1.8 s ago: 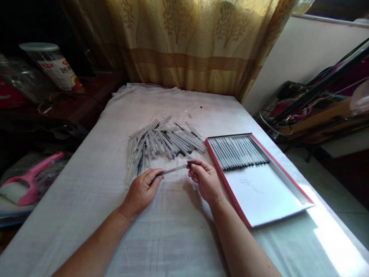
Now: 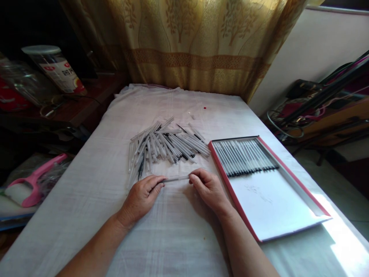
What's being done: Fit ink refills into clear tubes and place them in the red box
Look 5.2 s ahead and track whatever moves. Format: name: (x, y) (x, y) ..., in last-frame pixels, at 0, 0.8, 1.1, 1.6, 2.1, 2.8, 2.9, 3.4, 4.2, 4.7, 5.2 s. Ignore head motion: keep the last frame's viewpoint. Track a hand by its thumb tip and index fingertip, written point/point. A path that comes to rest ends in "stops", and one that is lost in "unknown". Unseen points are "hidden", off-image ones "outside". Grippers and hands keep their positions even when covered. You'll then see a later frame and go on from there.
clear pen tube: (175, 178) (175, 178) (174, 177) (172, 174) (172, 176) (172, 176) (172, 176) (176, 178) (192, 171) (187, 175) (183, 178)
left hand: (162, 184)/(167, 179) (163, 184)/(167, 179) (161, 180)/(161, 182) (160, 180)/(160, 176) (160, 179)/(162, 179) (162, 181)/(162, 180) (162, 180)/(162, 178) (167, 182)/(168, 179) (156, 162)/(155, 159) (163, 182)/(164, 178) (165, 186)/(167, 183)
right hand: (190, 176)/(189, 181) (191, 176)/(189, 178) (193, 173)/(191, 178) (192, 172)/(190, 172) (192, 172)/(189, 172) (190, 171)/(187, 171) (189, 171)/(187, 169) (176, 181)/(175, 177) (195, 169)/(191, 168) (194, 173)/(188, 173) (188, 175)/(183, 176)

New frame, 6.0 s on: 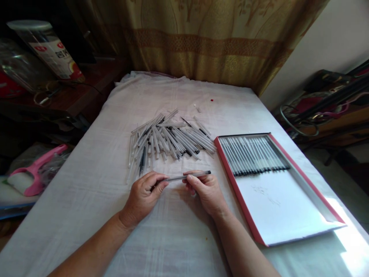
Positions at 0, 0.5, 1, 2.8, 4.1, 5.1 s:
left hand: (166, 181)/(169, 179) (163, 175)/(164, 166) (164, 177)/(166, 168) (156, 174)/(160, 169) (143, 165)/(147, 160) (145, 170)/(145, 157)
right hand: (186, 175)/(182, 176) (200, 171)/(201, 169) unknown

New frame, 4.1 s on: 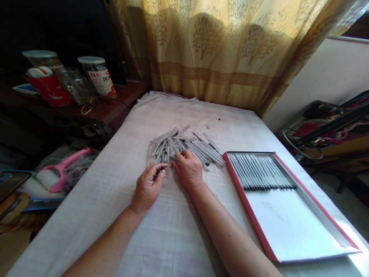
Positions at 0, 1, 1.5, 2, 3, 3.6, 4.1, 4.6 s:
clear pen tube: hidden (170, 160) (174, 175) (175, 177) (177, 178) (175, 178) (177, 179) (182, 181)
thin black ink refill: hidden hidden hidden hidden hidden (209, 166) (212, 173) (189, 180)
left hand: (163, 171)/(167, 166) (167, 174)/(169, 163) (172, 179)/(174, 175) (174, 181)/(176, 177) (175, 182)/(177, 178) (174, 181)/(177, 176) (175, 182)/(179, 177) (179, 185)/(182, 179)
right hand: (174, 161)/(176, 158) (188, 169)/(183, 167) (206, 173)/(199, 170) (215, 164)/(213, 168) (201, 168)/(201, 169) (212, 170)/(211, 170) (243, 168)/(239, 170) (202, 178)/(199, 177)

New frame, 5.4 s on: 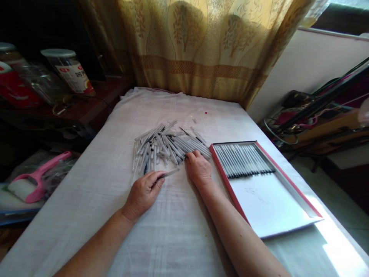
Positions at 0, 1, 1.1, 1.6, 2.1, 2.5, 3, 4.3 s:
clear pen tube: (163, 175) (170, 177) (170, 178) (173, 179) stops
right hand: (188, 158)/(187, 157) (186, 176)/(183, 173) (186, 177)/(182, 174) (185, 177)/(182, 180) (186, 179)/(184, 182) (189, 178)/(185, 177) (193, 174)/(190, 174) (192, 175)/(191, 178)

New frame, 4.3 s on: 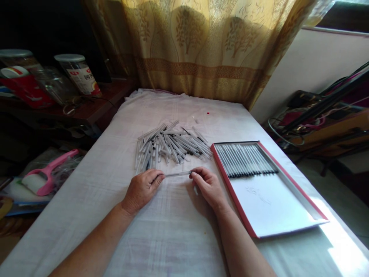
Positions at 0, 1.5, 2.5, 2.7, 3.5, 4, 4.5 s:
clear pen tube: (174, 175) (199, 170) (185, 181) (184, 181) (254, 154) (249, 156) hidden
left hand: (164, 176)/(164, 176) (169, 161)/(170, 159) (173, 181)/(174, 180) (172, 181)/(174, 181) (172, 178)/(173, 172) (172, 178)/(174, 174) (172, 178)/(175, 175)
right hand: (192, 173)/(190, 176) (215, 172)/(216, 171) (199, 181)/(194, 182) (197, 181)/(192, 183) (262, 159)/(260, 158) (253, 162)/(251, 162) (224, 153)/(223, 152)

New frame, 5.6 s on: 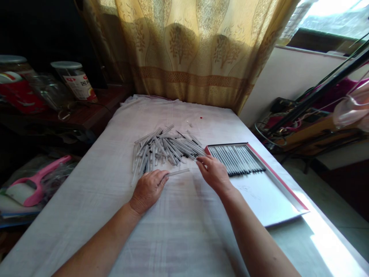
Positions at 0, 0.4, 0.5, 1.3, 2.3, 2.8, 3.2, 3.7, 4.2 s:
clear pen tube: (172, 174) (168, 171) (169, 171) (163, 166) (172, 171) (169, 169) (172, 172) (176, 174) (177, 175)
small black end cap: hidden hidden hidden hidden hidden hidden (195, 164) (192, 171) (192, 173)
left hand: (167, 178)/(169, 174) (165, 176)/(168, 171) (165, 175)/(167, 171) (159, 170)/(163, 166) (167, 177)/(170, 173) (166, 175)/(168, 171) (167, 176)/(169, 173) (168, 178)/(171, 174) (170, 179)/(173, 175)
right hand: (198, 162)/(195, 162) (206, 157)/(206, 160) (207, 157)/(208, 159) (219, 166)/(217, 168) (198, 161)/(191, 160) (196, 156)/(194, 155) (196, 165)/(194, 164) (194, 174)/(190, 171) (194, 175)/(190, 174)

